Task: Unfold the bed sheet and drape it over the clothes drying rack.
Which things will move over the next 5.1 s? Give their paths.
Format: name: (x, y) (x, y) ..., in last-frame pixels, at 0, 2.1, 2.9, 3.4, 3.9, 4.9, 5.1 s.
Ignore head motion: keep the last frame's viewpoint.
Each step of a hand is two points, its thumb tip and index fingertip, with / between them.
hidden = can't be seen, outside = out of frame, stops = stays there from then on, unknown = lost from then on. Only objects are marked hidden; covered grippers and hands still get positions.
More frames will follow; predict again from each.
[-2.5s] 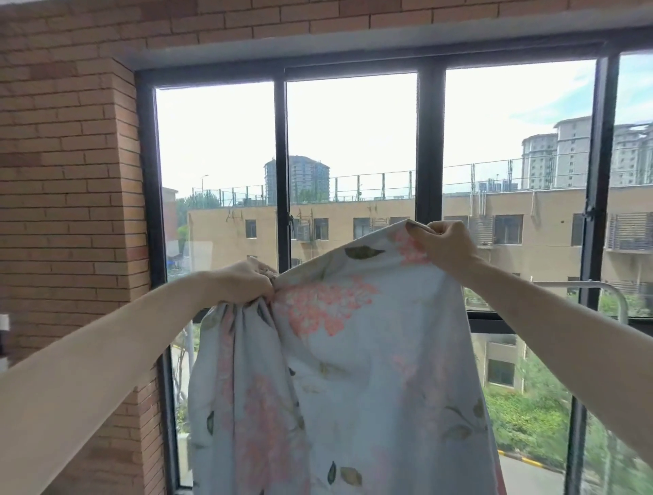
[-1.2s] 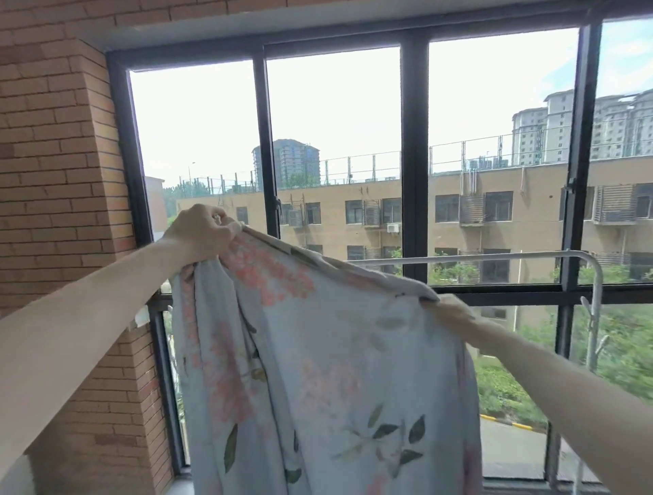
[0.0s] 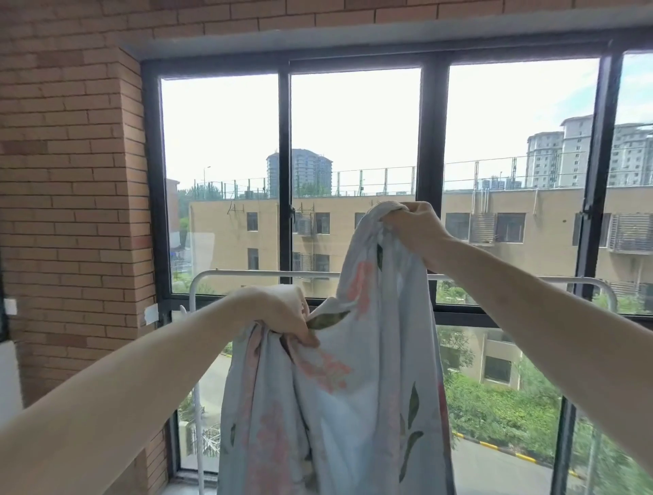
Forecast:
floral bed sheet: (342, 378) (339, 373) (349, 371) (333, 395) (339, 404) (339, 365) (330, 371)
left hand: (317, 346)/(295, 340) (277, 317)/(261, 318) (277, 257)/(243, 281) (264, 293)/(265, 297) (318, 313)/(286, 315) (229, 258)/(231, 261) (221, 279)/(247, 287)
right hand: (384, 220)/(380, 229) (443, 224)/(461, 248) (433, 203)/(461, 226) (418, 256)/(428, 274) (394, 286)/(414, 315) (421, 224)/(452, 239) (417, 231)/(445, 247)

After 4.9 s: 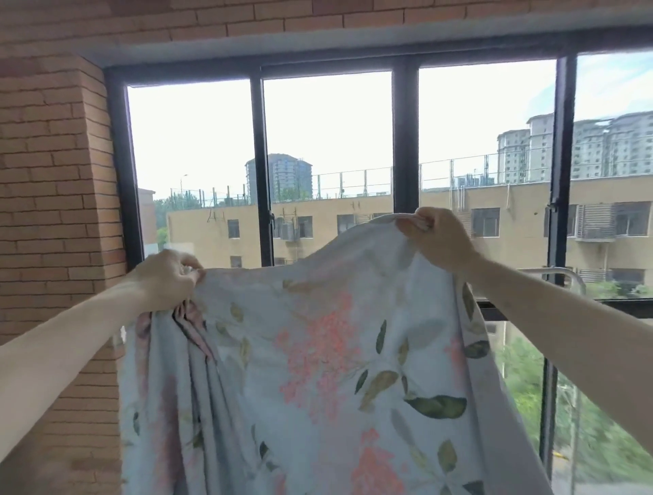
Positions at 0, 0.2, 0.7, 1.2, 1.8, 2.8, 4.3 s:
floral bed sheet: (321, 373) (313, 379) (311, 398) (303, 403) (287, 424) (322, 392) (308, 423)
left hand: (202, 270)/(205, 272) (194, 293)/(223, 299) (262, 358)/(235, 352) (243, 289)/(237, 294) (253, 251)/(239, 265) (215, 262)/(181, 288) (251, 262)/(248, 271)
right hand: (396, 225)/(427, 239) (393, 232)/(421, 247) (361, 237)/(383, 255) (376, 282)/(389, 288) (405, 384)/(406, 391) (420, 223)/(443, 251) (462, 373)/(464, 379)

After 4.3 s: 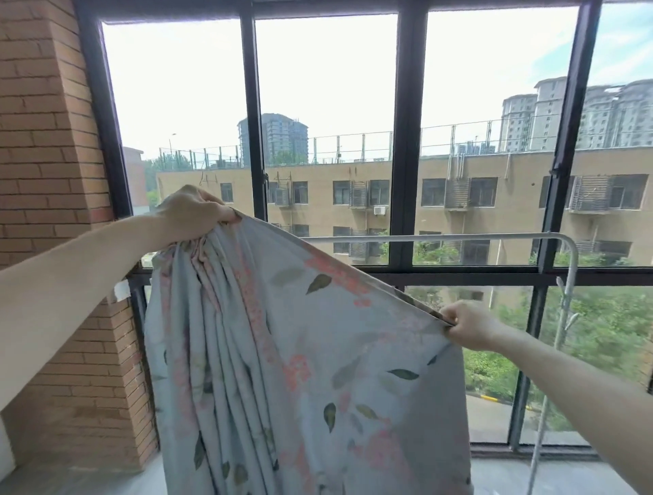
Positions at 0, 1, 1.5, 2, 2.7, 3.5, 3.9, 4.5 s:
floral bed sheet: (301, 373) (297, 364) (305, 361) (304, 372) (315, 365) (311, 358) (307, 358) (320, 352)
left hand: (243, 213)/(239, 223) (202, 224)/(188, 237) (218, 248)/(202, 257) (219, 258)/(229, 261) (217, 247)/(200, 254) (217, 231)/(207, 245) (213, 230)/(203, 243) (239, 239)/(228, 256)
right hand: (453, 330)/(455, 335) (456, 324)/(473, 318) (461, 192)/(460, 208) (458, 188)/(459, 208) (483, 281)/(507, 285) (517, 195)/(517, 210) (493, 261)/(514, 263) (532, 225)/(532, 232)

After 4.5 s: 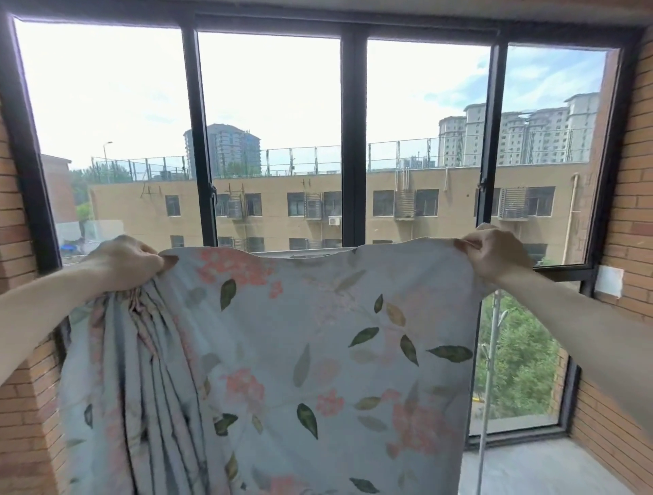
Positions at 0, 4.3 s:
floral bed sheet: (270, 373) (394, 288)
left hand: (178, 259)/(166, 278) (341, 255)/(333, 255)
right hand: (460, 235)/(461, 242) (453, 248)/(452, 245)

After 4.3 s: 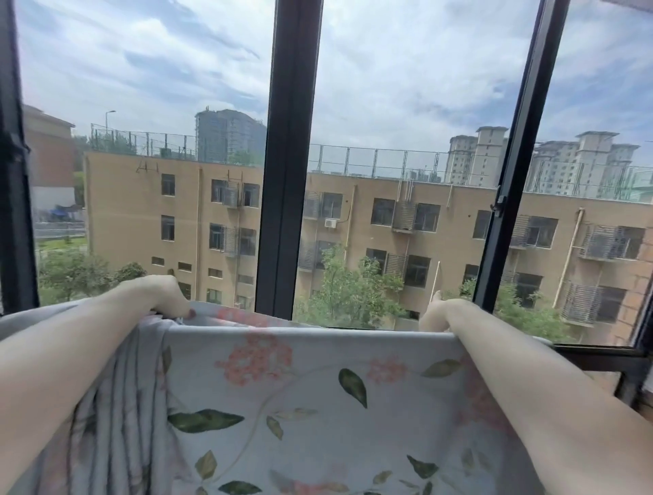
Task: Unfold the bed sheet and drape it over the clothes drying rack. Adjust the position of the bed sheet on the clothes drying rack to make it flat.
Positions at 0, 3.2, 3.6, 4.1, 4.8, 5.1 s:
floral bed sheet: (291, 403) (280, 436) (301, 415) (281, 427) (240, 454) (203, 490)
right hand: (432, 322)/(432, 312) (462, 298)/(483, 330) (490, 232)/(494, 252) (310, 292)/(318, 309) (191, 314)/(226, 357) (186, 313)/(218, 361)

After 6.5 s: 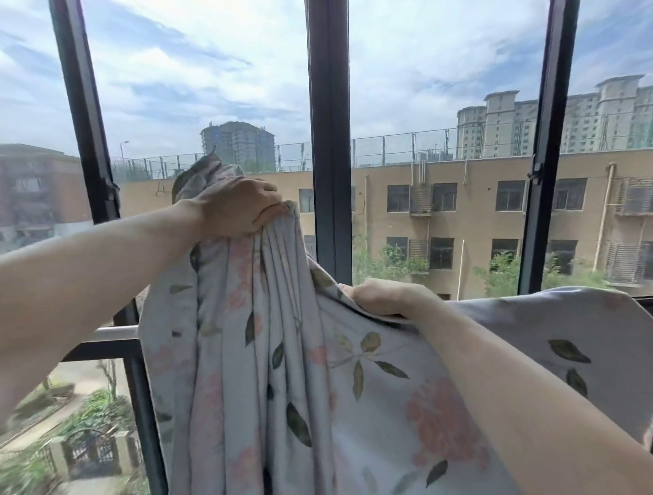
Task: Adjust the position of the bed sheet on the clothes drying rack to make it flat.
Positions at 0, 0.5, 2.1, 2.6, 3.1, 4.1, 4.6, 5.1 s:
floral bed sheet: (357, 378) (350, 398) (371, 405) (394, 387) (384, 388) (363, 407) (333, 442) (336, 431)
left hand: (287, 204)/(267, 212) (230, 317)/(228, 323) (317, 305)/(272, 332) (323, 302)/(280, 326) (308, 300)/(274, 322) (307, 298)/(285, 317) (237, 343)/(233, 319) (154, 282)/(169, 277)
right hand: (333, 287)/(349, 309) (356, 306)/(362, 318) (579, 291)/(577, 289) (570, 213)/(565, 214) (512, 299)/(510, 291) (333, 296)/(349, 328) (331, 296)/(344, 330) (334, 296)/(350, 325)

